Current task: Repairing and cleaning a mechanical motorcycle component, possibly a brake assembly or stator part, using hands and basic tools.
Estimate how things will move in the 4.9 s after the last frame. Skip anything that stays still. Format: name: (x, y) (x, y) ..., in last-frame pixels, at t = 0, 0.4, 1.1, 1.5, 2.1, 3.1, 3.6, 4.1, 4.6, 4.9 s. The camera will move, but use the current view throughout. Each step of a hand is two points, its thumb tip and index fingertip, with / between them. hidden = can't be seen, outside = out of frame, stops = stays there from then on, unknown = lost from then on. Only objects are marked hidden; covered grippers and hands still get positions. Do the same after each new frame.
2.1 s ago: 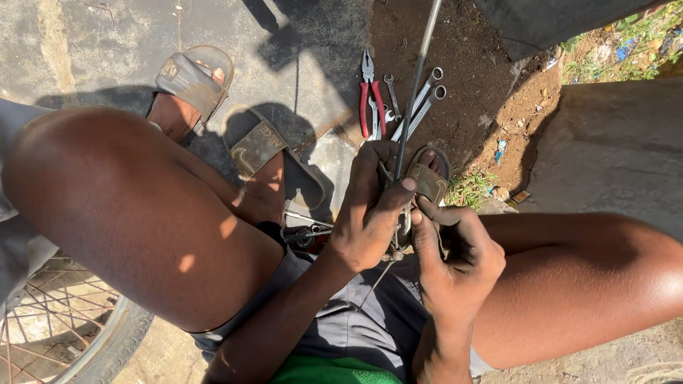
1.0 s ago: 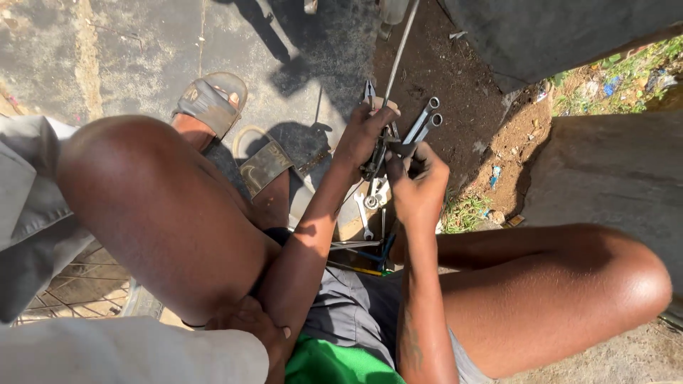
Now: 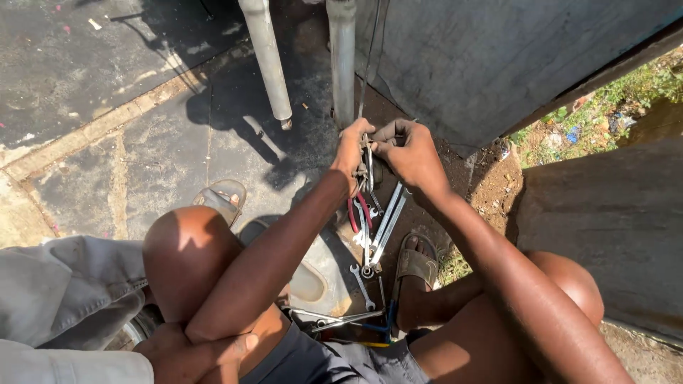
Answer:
drum brake assembly with cable: (367, 165) (367, 155) (362, 162) (360, 162) (360, 163) (355, 166) (348, 169) (349, 167) (347, 167) (343, 167)
dark piece of sandpaper: (391, 143) (391, 135) (384, 152) (382, 149) (381, 152) (375, 149) (371, 154) stops
left hand: (368, 122)/(375, 131) (368, 113)/(381, 116) (362, 118)/(362, 120) (364, 119)/(358, 112) (365, 123)/(352, 103) (354, 123)/(341, 105) (359, 127)/(349, 105) (362, 129)/(319, 88) (353, 125)/(326, 89) (346, 123)/(329, 106)
right hand: (375, 144)/(379, 144) (375, 138)/(380, 137) (368, 150)/(371, 152) (370, 145)/(372, 145) (367, 146)/(369, 145) (364, 149)/(363, 146) (364, 150)/(362, 150) (368, 157)/(366, 154) (360, 151)/(360, 151) (357, 152)/(357, 153)

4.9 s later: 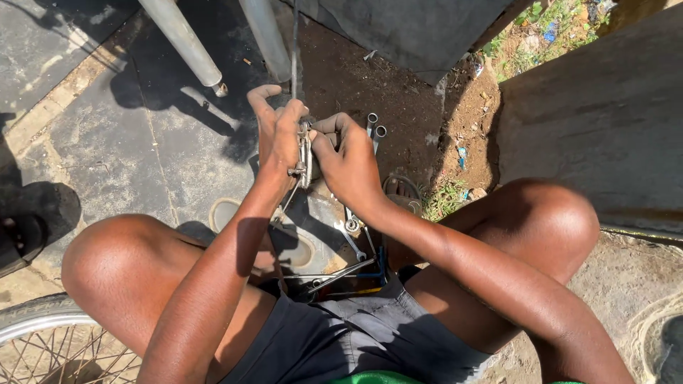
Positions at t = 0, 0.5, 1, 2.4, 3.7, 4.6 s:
drum brake assembly with cable: (305, 155) (306, 152) (298, 152) (310, 144) (328, 154) (312, 142)
dark piece of sandpaper: (326, 139) (327, 140) (324, 154) (326, 137) (329, 149) (311, 138)
left hand: (297, 105)/(276, 88) (294, 104)/(274, 98) (294, 101)/(277, 99) (260, 80)/(316, 98) (306, 109)/(327, 119) (292, 95)/(314, 114)
right hand: (314, 138)/(315, 138) (314, 135)/(315, 138) (315, 148)/(318, 148) (305, 122)/(314, 121) (321, 149)/(335, 154) (309, 153)/(320, 132)

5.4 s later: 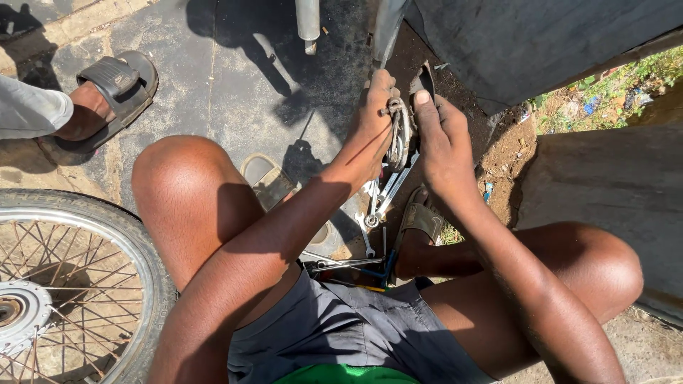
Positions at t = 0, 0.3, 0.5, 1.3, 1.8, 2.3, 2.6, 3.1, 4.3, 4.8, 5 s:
drum brake assembly with cable: (399, 133) (398, 122) (398, 135) (389, 138) (389, 136) (390, 138) (390, 138) (398, 139) (398, 152) (397, 144) (397, 144)
dark piece of sandpaper: (422, 87) (424, 101) (416, 100) (411, 141) (437, 140) (430, 150) (422, 155) (419, 165) (442, 157) (416, 163) (416, 157)
left hand: (385, 74)/(394, 93) (390, 78)/(397, 94) (393, 77)/(401, 92) (383, 77)/(399, 98) (382, 79)/(394, 98) (382, 81)/(399, 101) (378, 80)/(395, 100) (398, 83)/(396, 86) (397, 97)/(408, 111) (386, 89)/(398, 106) (385, 88)/(398, 107)
right hand: (417, 101)/(399, 114) (419, 113)/(417, 106) (419, 101)/(408, 130) (416, 144)/(432, 118) (445, 143)/(455, 128) (408, 155)/(426, 138) (402, 152)/(408, 135) (414, 154)/(424, 154) (429, 154)/(439, 155) (417, 171)/(416, 153) (426, 158)/(437, 159)

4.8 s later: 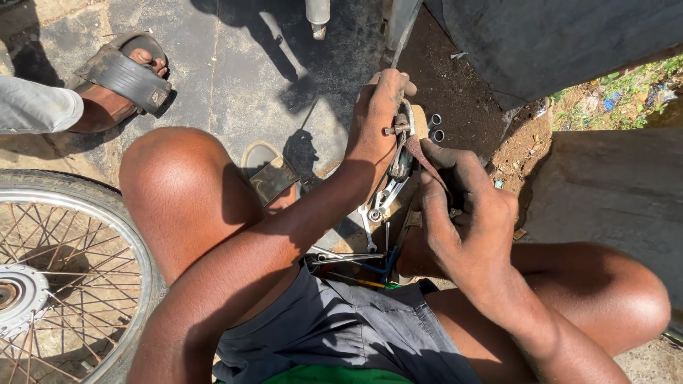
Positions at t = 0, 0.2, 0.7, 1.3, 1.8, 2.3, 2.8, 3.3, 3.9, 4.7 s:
dark piece of sandpaper: (427, 163) (427, 157) (421, 156) (434, 174) (462, 152) (459, 139) (449, 154) (430, 160) stops
right hand: (428, 172)/(428, 153) (438, 158)/(450, 160) (424, 163)/(437, 165) (427, 159)/(442, 173) (463, 146)/(457, 132) (451, 132)/(455, 132) (449, 140)/(454, 138) (424, 150)/(430, 140) (420, 153)/(421, 146) (428, 142)/(438, 143)

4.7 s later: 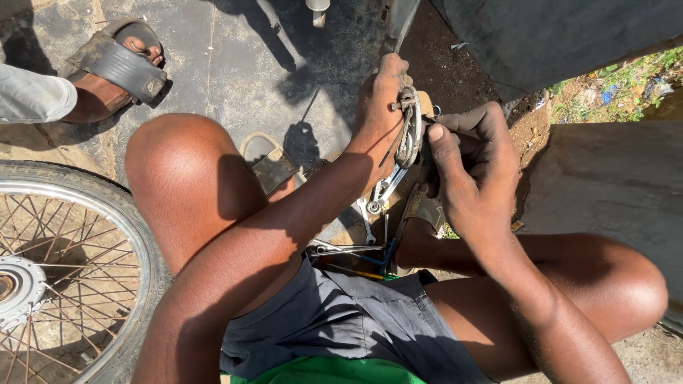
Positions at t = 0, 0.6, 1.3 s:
drum brake assembly with cable: (411, 126) (416, 123) (416, 107)
dark piece of sandpaper: (432, 144) (433, 136) (428, 97)
right hand: (435, 129)/(446, 130) (432, 120)/(445, 135) (431, 84)/(443, 103)

